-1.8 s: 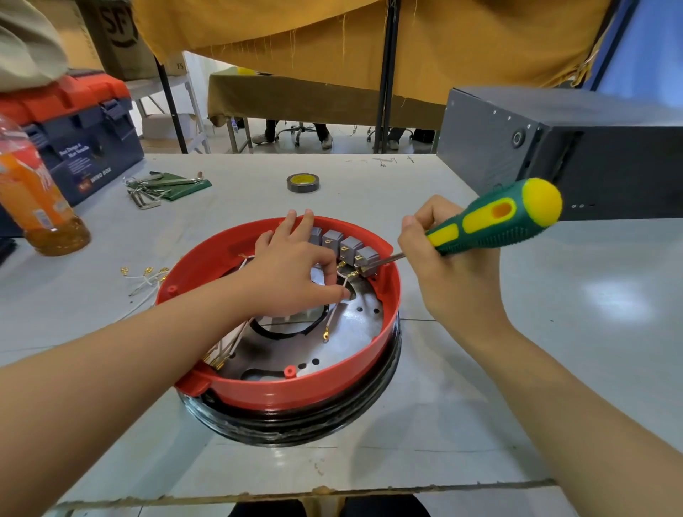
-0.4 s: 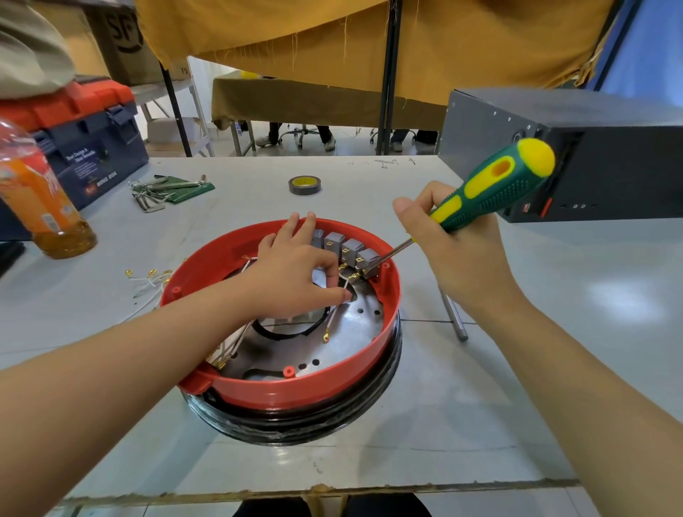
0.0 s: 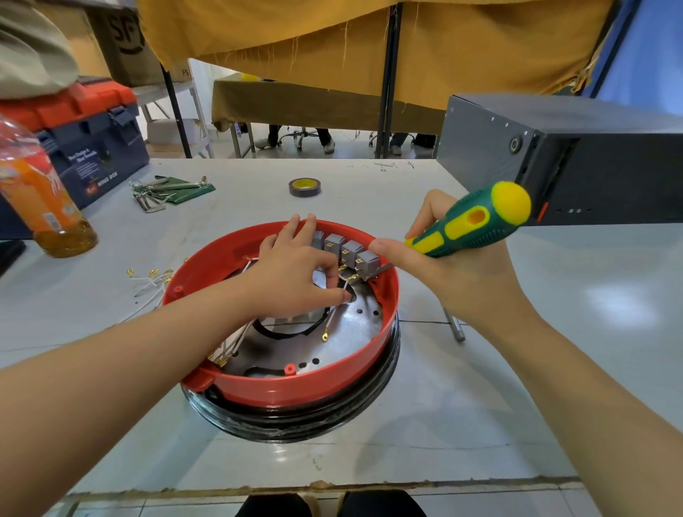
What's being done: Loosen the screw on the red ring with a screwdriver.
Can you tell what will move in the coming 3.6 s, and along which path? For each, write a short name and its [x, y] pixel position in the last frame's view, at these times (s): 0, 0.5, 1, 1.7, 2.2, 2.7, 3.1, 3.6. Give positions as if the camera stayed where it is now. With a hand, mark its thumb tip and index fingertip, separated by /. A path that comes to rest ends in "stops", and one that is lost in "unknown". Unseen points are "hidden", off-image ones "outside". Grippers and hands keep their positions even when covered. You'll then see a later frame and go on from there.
green and yellow screwdriver: [454, 230] [460, 229] [479, 210] [487, 212] [459, 234] [440, 222] [472, 234] [483, 274]
right hand: [373, 234]/[417, 241] [404, 225]/[423, 244] [423, 210]/[444, 233] [427, 211]/[442, 232] [399, 232]/[425, 247] [392, 230]/[413, 247] [409, 231]/[432, 248] [414, 257]/[446, 278]

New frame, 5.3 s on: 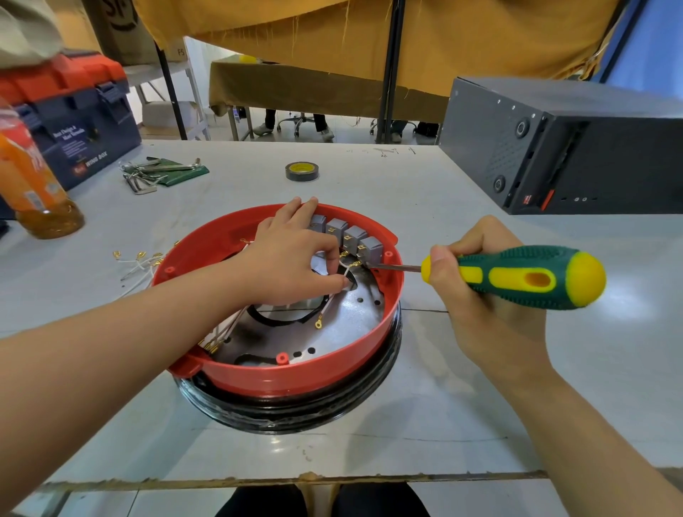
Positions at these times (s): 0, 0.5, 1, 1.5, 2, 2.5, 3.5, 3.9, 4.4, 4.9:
green and yellow screwdriver: hidden [503, 272] [505, 265] [508, 262] [498, 272] [496, 240] [475, 227] [485, 193] [480, 214] [486, 202]

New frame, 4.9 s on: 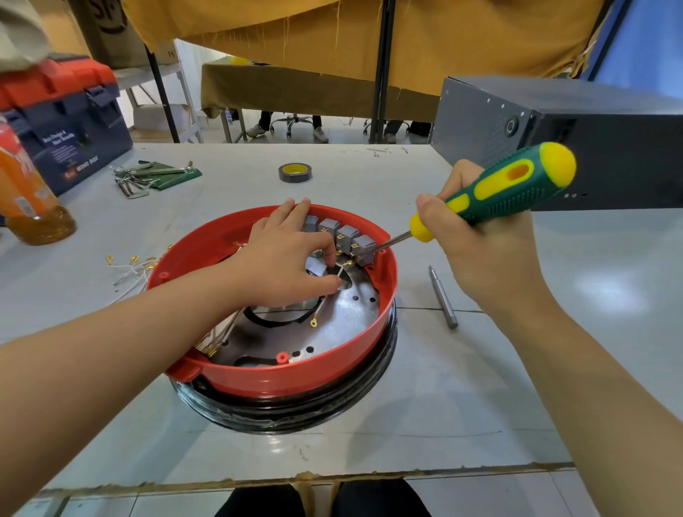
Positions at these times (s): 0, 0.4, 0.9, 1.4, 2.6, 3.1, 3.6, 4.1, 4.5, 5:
green and yellow screwdriver: [475, 199] [465, 199] [467, 206] [481, 192] [484, 254] [491, 261] [493, 258] [484, 270] [479, 276] [483, 272]
left hand: [341, 276]/[337, 262] [341, 275]/[335, 265] [343, 277]/[336, 266] [341, 277]/[336, 264] [337, 267]/[339, 264] [341, 270]/[337, 266] [344, 275]/[337, 268] [341, 263]/[347, 254] [331, 256]/[344, 253] [341, 256]/[341, 254]
right hand: [419, 193]/[440, 218] [414, 195]/[431, 222] [416, 193]/[436, 220] [430, 186]/[453, 207] [436, 229]/[449, 255] [442, 235]/[452, 262] [445, 236]/[461, 260] [428, 240]/[447, 266] [430, 248]/[442, 270] [424, 241]/[448, 268]

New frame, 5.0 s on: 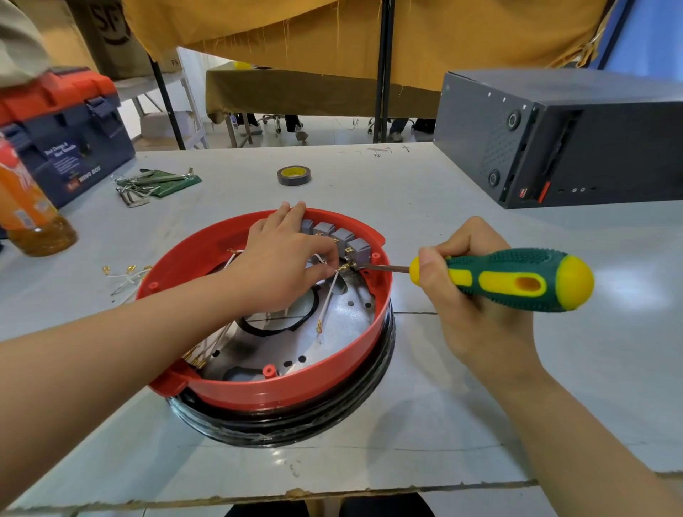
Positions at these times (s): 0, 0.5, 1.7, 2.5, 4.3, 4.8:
green and yellow screwdriver: [478, 277] [490, 257] [484, 271] [472, 281] [492, 252] [491, 267]
left hand: [336, 261]/[337, 258] [332, 262]/[339, 259] [331, 263]/[339, 258] [331, 264]/[340, 258] [349, 264]/[345, 263] [346, 275]/[346, 274]
right hand: [415, 246]/[441, 273] [430, 237]/[455, 270] [427, 243]/[447, 272] [412, 252]/[438, 274] [425, 232]/[439, 250] unknown

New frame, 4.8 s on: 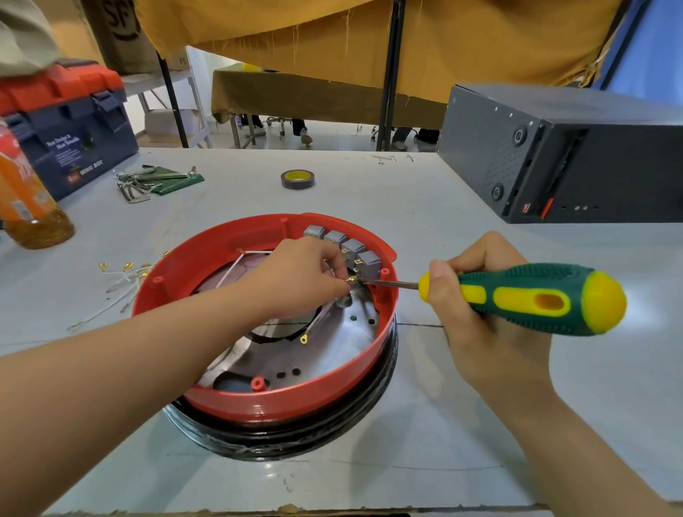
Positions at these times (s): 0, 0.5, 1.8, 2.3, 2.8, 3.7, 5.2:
green and yellow screwdriver: [499, 284] [497, 298] [476, 316] [477, 312] [484, 306] [481, 277] [496, 289]
left hand: [348, 283]/[347, 282] [346, 284]/[345, 285] [345, 278]/[344, 283] [342, 280]/[343, 285] [340, 277]/[341, 284] stops

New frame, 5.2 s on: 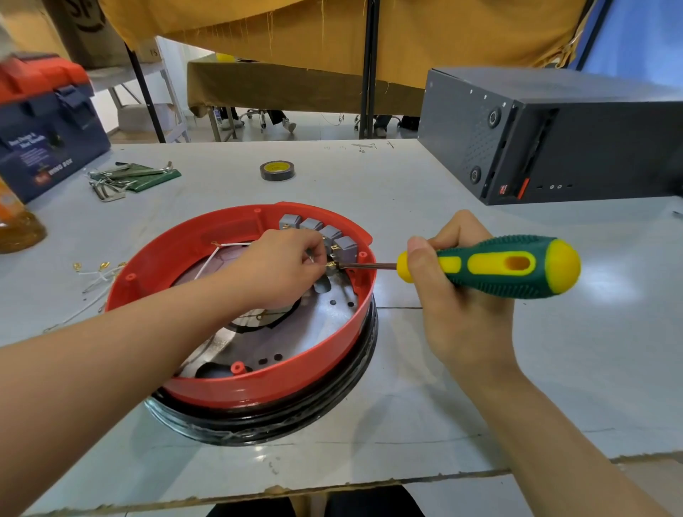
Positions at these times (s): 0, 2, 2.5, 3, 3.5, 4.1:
green and yellow screwdriver: [466, 265] [461, 251] [456, 252] [451, 253] [452, 251] [462, 248]
left hand: [320, 260]/[323, 267] [320, 261]/[326, 260] [352, 294]/[336, 215] stops
right hand: [413, 236]/[434, 267] [396, 227]/[417, 253] unknown

